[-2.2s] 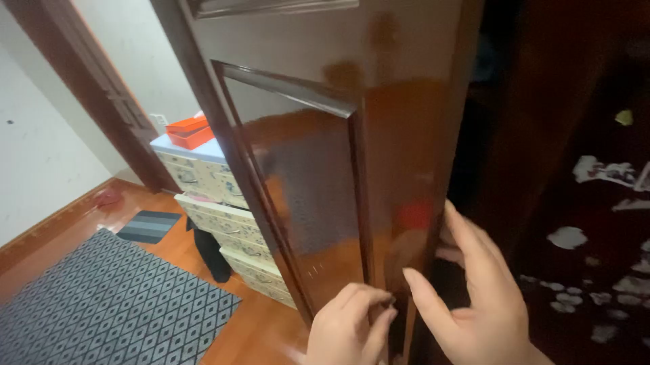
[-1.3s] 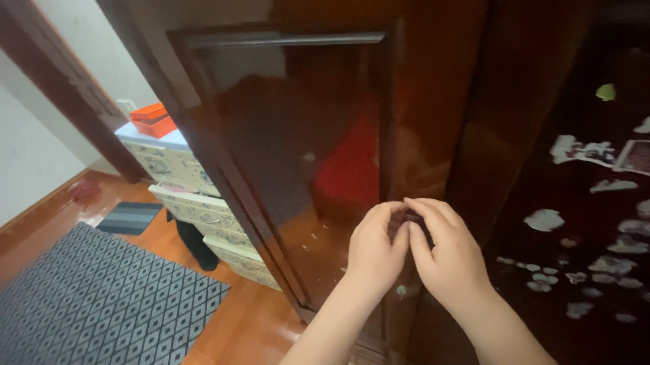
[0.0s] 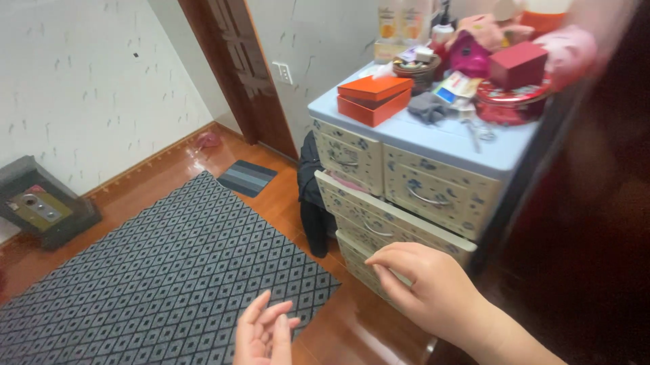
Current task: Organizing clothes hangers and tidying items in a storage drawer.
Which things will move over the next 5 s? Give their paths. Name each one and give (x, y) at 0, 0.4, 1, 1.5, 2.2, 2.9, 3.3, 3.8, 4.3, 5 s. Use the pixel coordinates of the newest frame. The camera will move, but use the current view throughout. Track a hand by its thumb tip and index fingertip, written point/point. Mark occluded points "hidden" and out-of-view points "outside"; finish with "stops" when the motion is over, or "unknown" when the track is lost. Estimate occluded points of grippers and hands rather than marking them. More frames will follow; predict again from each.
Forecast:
left hand: (283, 320)/(263, 298) (261, 280)/(246, 270) (173, 245)/(148, 238) (119, 234)/(102, 228) outside outside outside outside outside outside
right hand: (379, 272)/(372, 265) (335, 188)/(329, 184) (219, 160)/(215, 157) (128, 181)/(123, 177) outside outside outside outside outside outside

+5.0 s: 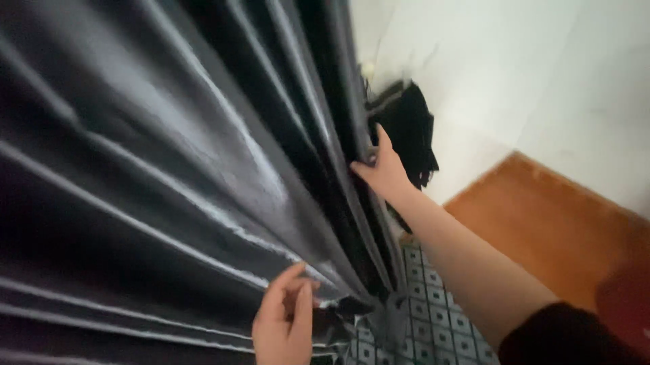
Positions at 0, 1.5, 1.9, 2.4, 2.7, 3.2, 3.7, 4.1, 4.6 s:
dark gray satin curtain: (188, 172) (22, 275) (6, 320) outside outside outside outside outside outside
left hand: (304, 288)/(299, 267) (246, 318)/(183, 286) (234, 297)/(198, 278) (101, 331)/(165, 255) outside/(105, 364) outside outside outside outside
right hand: (354, 165)/(379, 123) outside (249, 271)/(238, 266) (243, 299)/(224, 250) (247, 293)/(224, 261) (244, 274)/(223, 252) (244, 260)/(227, 238) (247, 250)/(238, 233) (192, 277)/(181, 265)

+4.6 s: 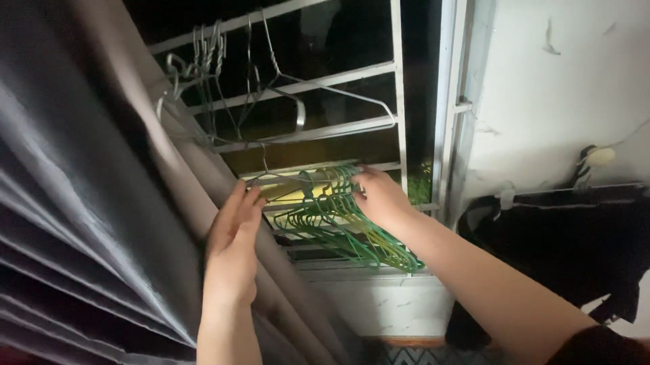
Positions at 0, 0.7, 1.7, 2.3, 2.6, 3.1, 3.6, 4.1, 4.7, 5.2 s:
dark gray satin curtain: (112, 203) (76, 213) (98, 180) (73, 163) (41, 153) (5, 131) (45, 117) (39, 110) (10, 134) outside
single silver wire hanger: (276, 186) (268, 192) (289, 192) (299, 173) (332, 186) (423, 106) (434, 70) (428, 59) (402, 97) (436, 115)
bunch of silver wire hangers: (223, 112) (223, 112) (223, 112) (223, 112) (223, 112) (223, 112) (223, 112) (223, 112) (223, 112) (255, 139)
left hand: (250, 209)/(242, 185) (255, 221)/(255, 199) (277, 221)/(279, 201) (263, 213)/(265, 190) (253, 207)/(254, 184) (246, 198)/(245, 173) (246, 206)/(247, 184) (240, 209)/(241, 188) (190, 206)/(191, 181) (203, 142)/(199, 120)
right hand: (355, 196)/(354, 183) (355, 195)/(357, 184) (356, 193)/(357, 196) (387, 164)/(373, 174) (458, 161)/(438, 171) (638, 64)/(582, 93) outside/(576, 20) outside (561, 42)/(568, 34) (340, 124)/(354, 99)

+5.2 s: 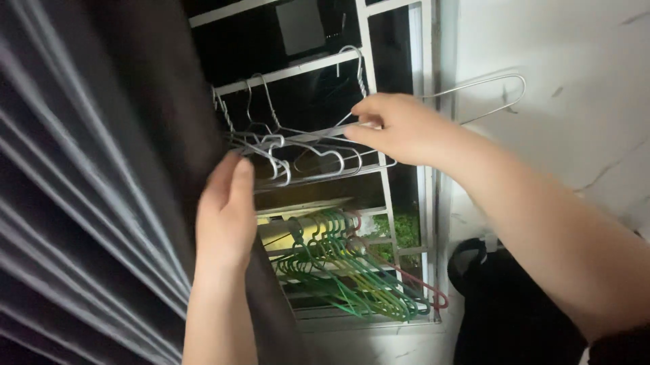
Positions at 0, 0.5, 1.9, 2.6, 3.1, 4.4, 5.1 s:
dark gray satin curtain: (112, 193) (218, 185) stops
bunch of silver wire hangers: (284, 154) (300, 151) (327, 141) (406, 84) stops
bunch of green plastic hangers: (343, 276) (343, 276) (343, 276) (343, 276) (349, 226) (347, 215) (335, 217)
pink and teal plastic hangers: (398, 276) (398, 276) (398, 276) (398, 276) (380, 227) (374, 221) (375, 207)
left hand: (244, 165)/(237, 152) (319, 151)/(301, 147) (377, 174)/(354, 128) (340, 234)/(331, 233) (363, 239)/(344, 229) (362, 237)/(350, 226) (351, 247)/(337, 238)
right hand: (350, 134)/(358, 112) (353, 124)/(340, 135) (421, 126)/(410, 118) (399, 233)/(407, 218) (381, 250)/(380, 249) (377, 246)/(365, 237) (385, 241)/(372, 241)

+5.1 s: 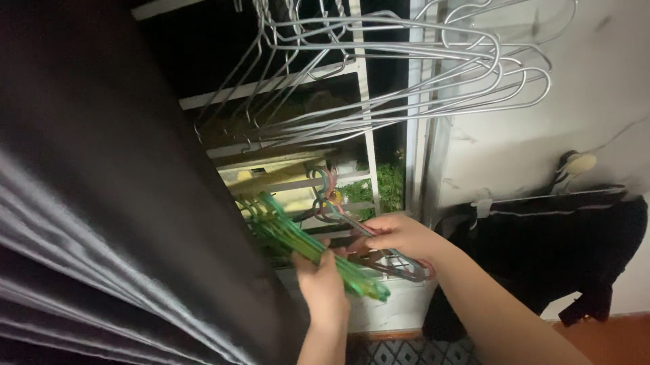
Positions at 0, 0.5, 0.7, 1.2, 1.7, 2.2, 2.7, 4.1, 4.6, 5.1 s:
bunch of green plastic hangers: (305, 246) (287, 264) (268, 274) (219, 279) (223, 280) (250, 272) (269, 255) (306, 256) (349, 251) (345, 247)
pink and teal plastic hangers: (361, 233) (402, 198) (414, 181) (419, 142) (452, 130) (470, 139) (483, 160) (338, 184) stops
left hand: (329, 252)/(313, 240) (303, 284)/(295, 272) (265, 285)/(279, 283) (232, 307)/(237, 294) (225, 306)/(250, 286) (257, 305)/(247, 278) (276, 274)/(276, 258) (333, 275)/(323, 257) (373, 257)/(361, 238) (372, 251)/(356, 240)
right hand: (370, 247)/(354, 245) (448, 236)/(422, 224) (472, 226)/(444, 212) (494, 194)/(457, 183) (495, 183)/(457, 170) (494, 190)/(456, 175) (506, 197)/(469, 186) (409, 202)/(410, 176) (385, 290)/(372, 277) (380, 276)/(360, 269)

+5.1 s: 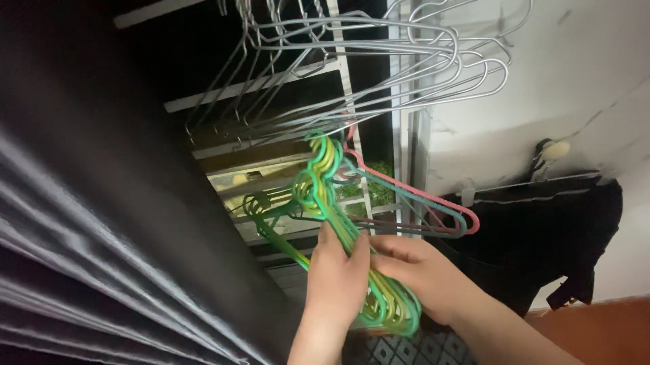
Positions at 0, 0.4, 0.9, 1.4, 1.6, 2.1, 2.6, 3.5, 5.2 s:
dark gray satin curtain: (112, 213) (112, 213) (112, 213) (112, 213) (112, 213) (112, 213) (112, 213) (112, 213) (336, 153)
bunch of silver wire hangers: (343, 76) (343, 76) (343, 76) (343, 76) (343, 76) (343, 76) (343, 76) (287, 82) hidden
bunch of green plastic hangers: (335, 233) (315, 211) (297, 203) (295, 195) (293, 180) (296, 155) (296, 155) (296, 155) hidden
left hand: (363, 235)/(346, 225) (341, 211)/(328, 196) (306, 196)/(312, 188) (312, 204)/(292, 186) (309, 201)/(292, 186) (342, 207)/(340, 196) (388, 209)/(392, 200) (265, 148)/(231, 101) outside
right hand: (372, 260)/(352, 255) (356, 232)/(338, 222) (327, 205)/(318, 199) (333, 212)/(333, 197) (351, 200)/(346, 186) (480, 148)/(480, 143) (451, 212)/(455, 210) (368, 90)/(370, 54) outside

